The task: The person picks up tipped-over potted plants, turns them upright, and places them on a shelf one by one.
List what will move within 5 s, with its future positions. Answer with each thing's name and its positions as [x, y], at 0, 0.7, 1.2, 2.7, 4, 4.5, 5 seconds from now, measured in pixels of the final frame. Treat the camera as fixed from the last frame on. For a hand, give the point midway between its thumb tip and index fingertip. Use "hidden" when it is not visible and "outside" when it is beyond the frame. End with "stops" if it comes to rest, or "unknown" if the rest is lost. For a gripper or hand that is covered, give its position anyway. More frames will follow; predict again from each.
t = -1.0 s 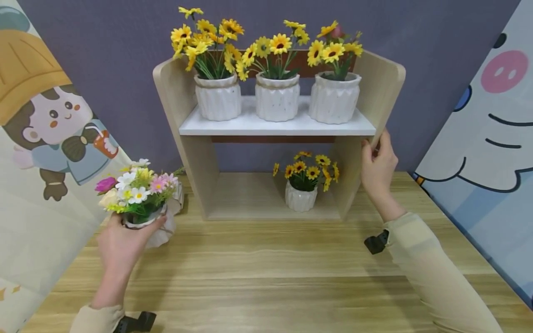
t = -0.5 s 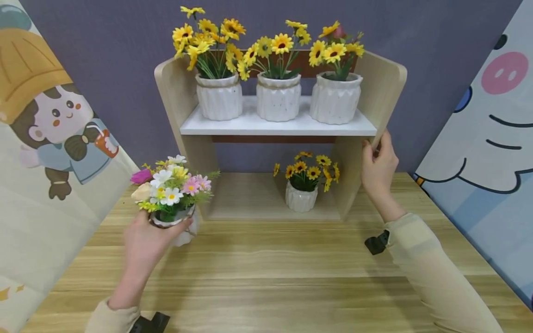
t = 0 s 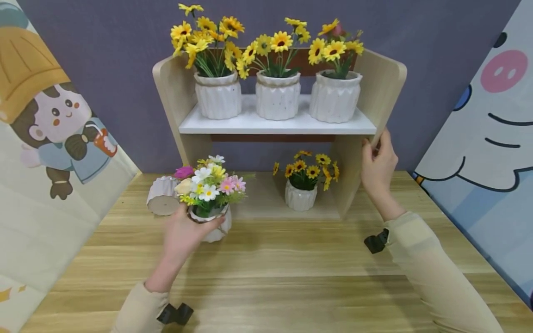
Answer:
white pot with multicolored flowers: [210, 204] [240, 200] [247, 197] [277, 185] [276, 184] stops
left hand: [210, 211] [241, 206] [250, 202] [278, 185] [276, 184] [261, 185] [241, 192]

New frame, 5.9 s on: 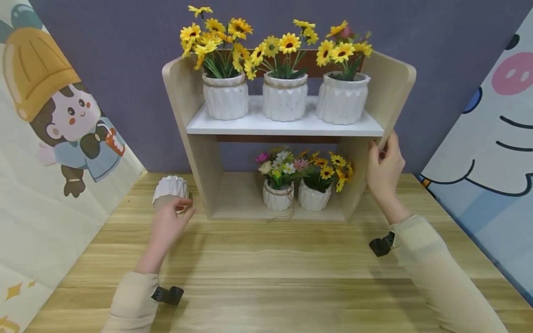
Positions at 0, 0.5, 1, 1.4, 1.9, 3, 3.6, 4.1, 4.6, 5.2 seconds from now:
white pot with red succulent: [171, 193] [171, 193] [174, 194] [174, 194] [174, 194] [170, 203] [167, 209] [166, 212] [167, 212] [177, 219]
left hand: [192, 205] [172, 188] [174, 181] [178, 181] [179, 182] [169, 198] [163, 211] [159, 210] [162, 205] [174, 211]

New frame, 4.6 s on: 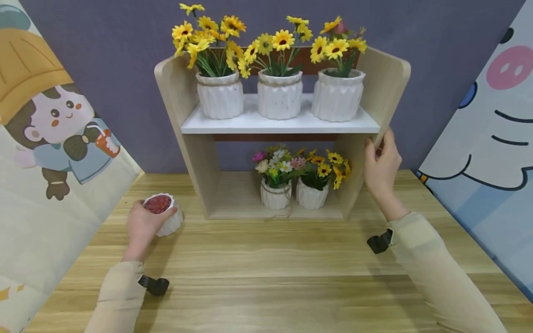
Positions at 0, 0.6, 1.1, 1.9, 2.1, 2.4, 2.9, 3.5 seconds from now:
white pot with red succulent: [163, 214] [174, 221] [196, 227] [234, 220] [237, 215] [240, 209] [241, 200] hidden
left hand: [158, 206] [170, 212] [193, 219] [235, 212] [238, 207] [240, 203] [242, 196] unknown

